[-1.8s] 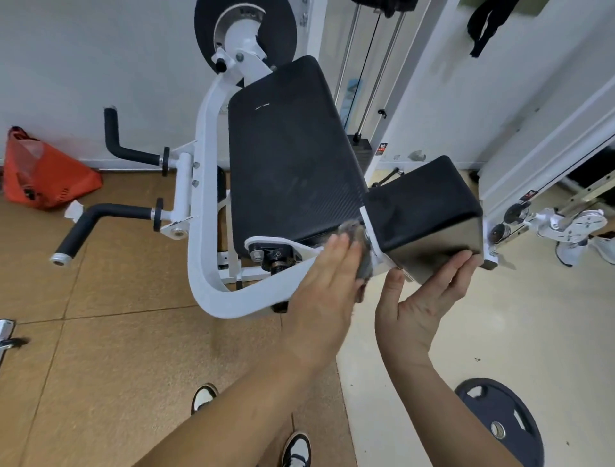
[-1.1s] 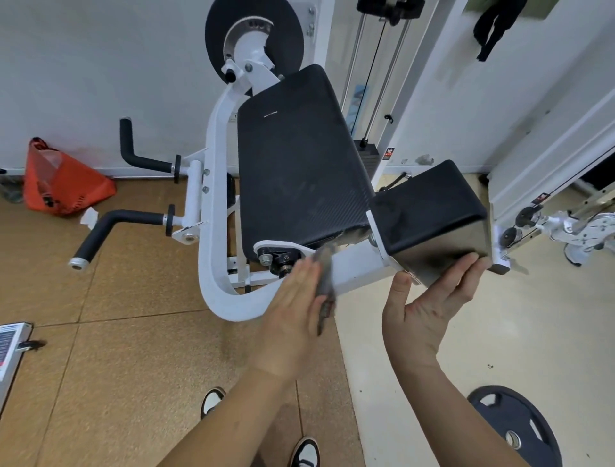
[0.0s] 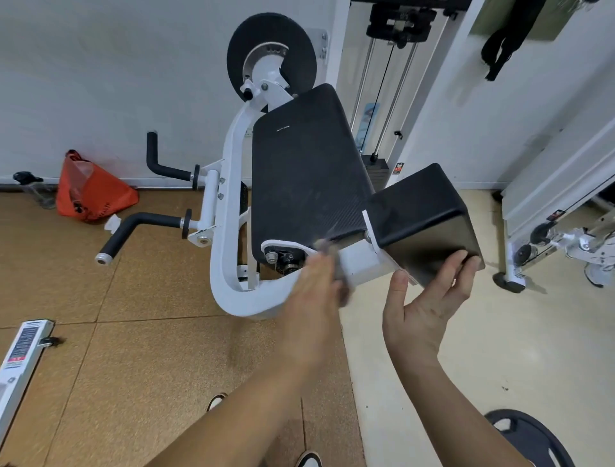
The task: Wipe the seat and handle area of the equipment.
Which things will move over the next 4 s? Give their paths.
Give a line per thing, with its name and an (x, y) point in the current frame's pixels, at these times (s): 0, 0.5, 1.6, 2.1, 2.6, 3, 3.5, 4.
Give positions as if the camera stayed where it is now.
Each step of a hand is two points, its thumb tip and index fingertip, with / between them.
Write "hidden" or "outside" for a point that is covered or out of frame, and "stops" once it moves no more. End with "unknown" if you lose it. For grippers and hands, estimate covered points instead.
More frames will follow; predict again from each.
gray cleaning cloth: (335, 267) (335, 279) (332, 296) (350, 293) (329, 299) (320, 302) (312, 299) (308, 302)
left hand: (335, 279)/(330, 246) (334, 308)/(338, 286) (280, 297)/(298, 277) (273, 277)/(284, 240) (277, 273)/(285, 239) (284, 293)/(283, 237) (282, 290)/(283, 238) (274, 296)/(283, 239)
right hand: (405, 273)/(463, 254) (375, 305)/(381, 294) (329, 280)/(338, 288) (342, 279)/(345, 288) (322, 288)/(324, 294) (318, 289)/(340, 290) (306, 294)/(316, 287) (298, 297)/(318, 297)

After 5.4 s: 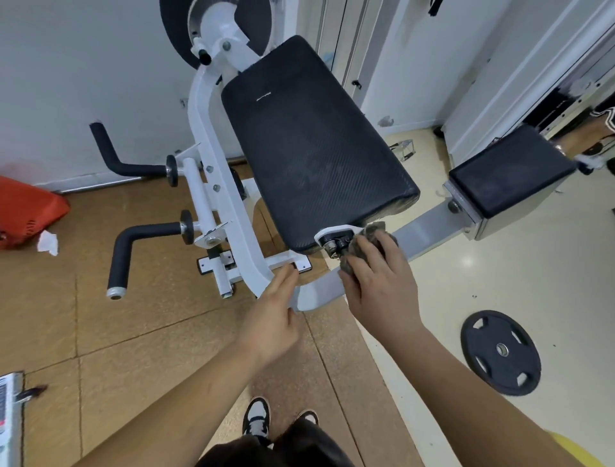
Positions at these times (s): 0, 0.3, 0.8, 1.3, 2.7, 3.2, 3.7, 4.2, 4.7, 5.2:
gray cleaning cloth: (366, 242) (351, 250) (288, 278) (256, 270) (283, 301) (270, 281) (256, 264) (238, 250) (311, 214) (359, 219)
left hand: (292, 309)/(297, 264) (282, 310)/(285, 267) (231, 298)/(247, 263) (208, 290)/(226, 259) (284, 314)/(294, 288) (270, 309)/(275, 271) (258, 290)/(266, 256) (235, 285)/(249, 248) (309, 209)/(316, 203) (348, 216)/(361, 220)
right hand: (349, 265)/(356, 257) (340, 281)/(350, 253) (283, 306)/(286, 279) (258, 299)/(268, 268) (314, 244)/(331, 230) (320, 242)/(333, 234) (315, 239)/(331, 231) (314, 242)/(329, 229) (336, 230)/(336, 226) (343, 243)/(350, 236)

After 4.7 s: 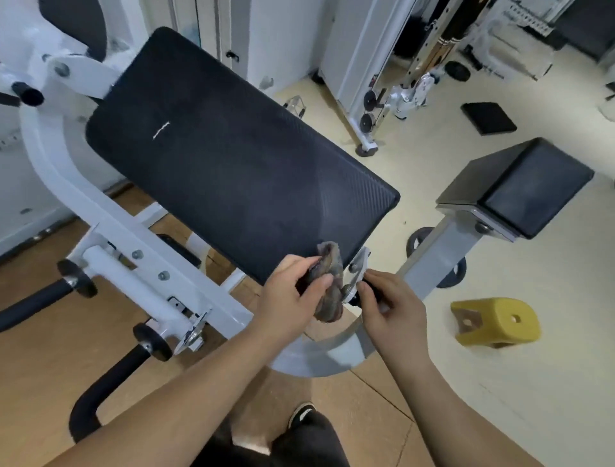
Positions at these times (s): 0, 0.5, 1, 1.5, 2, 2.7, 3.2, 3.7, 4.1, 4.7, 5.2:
gray cleaning cloth: (328, 279) (371, 257) (369, 279) (372, 282) (375, 292) (293, 349) (287, 355) (296, 351) (290, 352) (288, 353) (262, 344)
left hand: (325, 276)/(323, 262) (362, 260)/(370, 255) (362, 303)/(368, 280) (373, 292)/(369, 263) (368, 273)/(363, 273) (339, 366)/(343, 333) (310, 375)/(307, 344) (309, 360)/(313, 351) (316, 365)/(313, 347) (298, 368)/(296, 340) (276, 351)/(266, 325)
right hand: (364, 286)/(359, 280) (376, 295)/(376, 283) (391, 290)/(383, 279) (391, 289)/(381, 281) (389, 291)/(380, 282) (349, 314)/(359, 287) (343, 353)/(345, 332) (332, 363)/(328, 355) (339, 360)/(327, 336) (337, 359)/(328, 344) (287, 307)/(282, 274)

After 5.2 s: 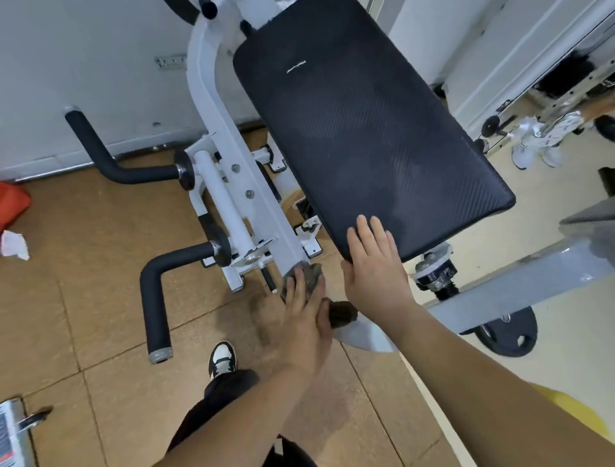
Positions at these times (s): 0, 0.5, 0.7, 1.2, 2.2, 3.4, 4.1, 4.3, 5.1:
gray cleaning cloth: (309, 289) (293, 266) (285, 252) (296, 273) (319, 285) (304, 259) (288, 244) (299, 273) (279, 193)
left hand: (320, 301)/(320, 273) (314, 285)/(298, 256) (304, 276)/(288, 238) (327, 279)/(299, 257) (324, 296)/(287, 276) (304, 264)/(274, 249) (305, 263)/(271, 234) (322, 291)/(307, 252) (275, 192)/(266, 180)
right hand: (348, 262)/(355, 231) (333, 232)/(336, 194) (320, 228)/(322, 185) (321, 228)/(320, 187) (320, 228)/(321, 188) (320, 228)/(320, 188) (320, 228)/(320, 187) (320, 227)/(320, 187) (311, 159)/(318, 148)

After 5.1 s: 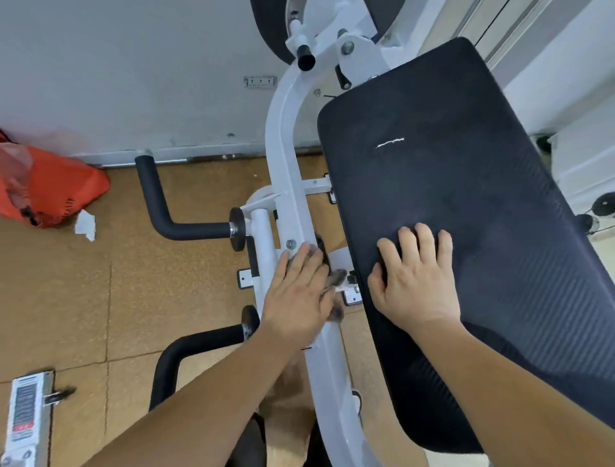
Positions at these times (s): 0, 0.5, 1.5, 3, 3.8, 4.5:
gray cleaning cloth: (333, 287) (333, 280) (331, 258) (293, 175) (284, 157) (302, 221)
left hand: (329, 288)/(322, 265) (335, 299)/(329, 266) (322, 259)/(325, 259) (307, 183)/(310, 186) (302, 164)/(304, 162) (309, 239)/(297, 207)
right hand: (384, 266)/(396, 251) (384, 266)/(393, 247) (351, 209)/(358, 182) stops

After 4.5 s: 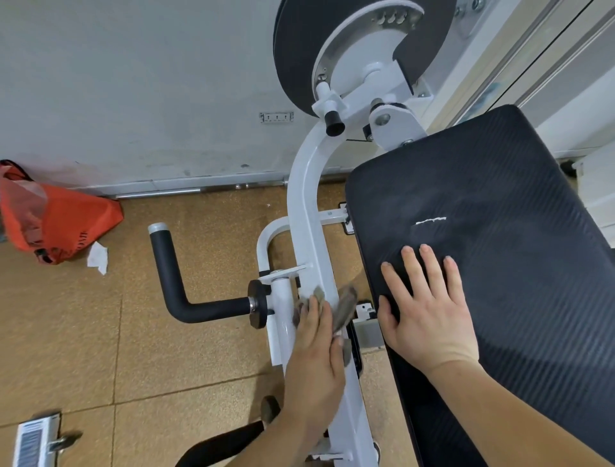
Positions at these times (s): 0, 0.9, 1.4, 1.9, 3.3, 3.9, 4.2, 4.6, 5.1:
gray cleaning cloth: (332, 312) (307, 358) (305, 269) (296, 301) (303, 372) (307, 388) (296, 338) (325, 300) (301, 303)
left hand: (340, 333)/(326, 295) (314, 398)/(302, 357) (294, 307)/(296, 276) (292, 326)/(303, 288) (309, 393)/(315, 384) (306, 410)/(312, 406) (294, 362)/(295, 350) (320, 320)/(322, 299) (282, 311)/(290, 297)

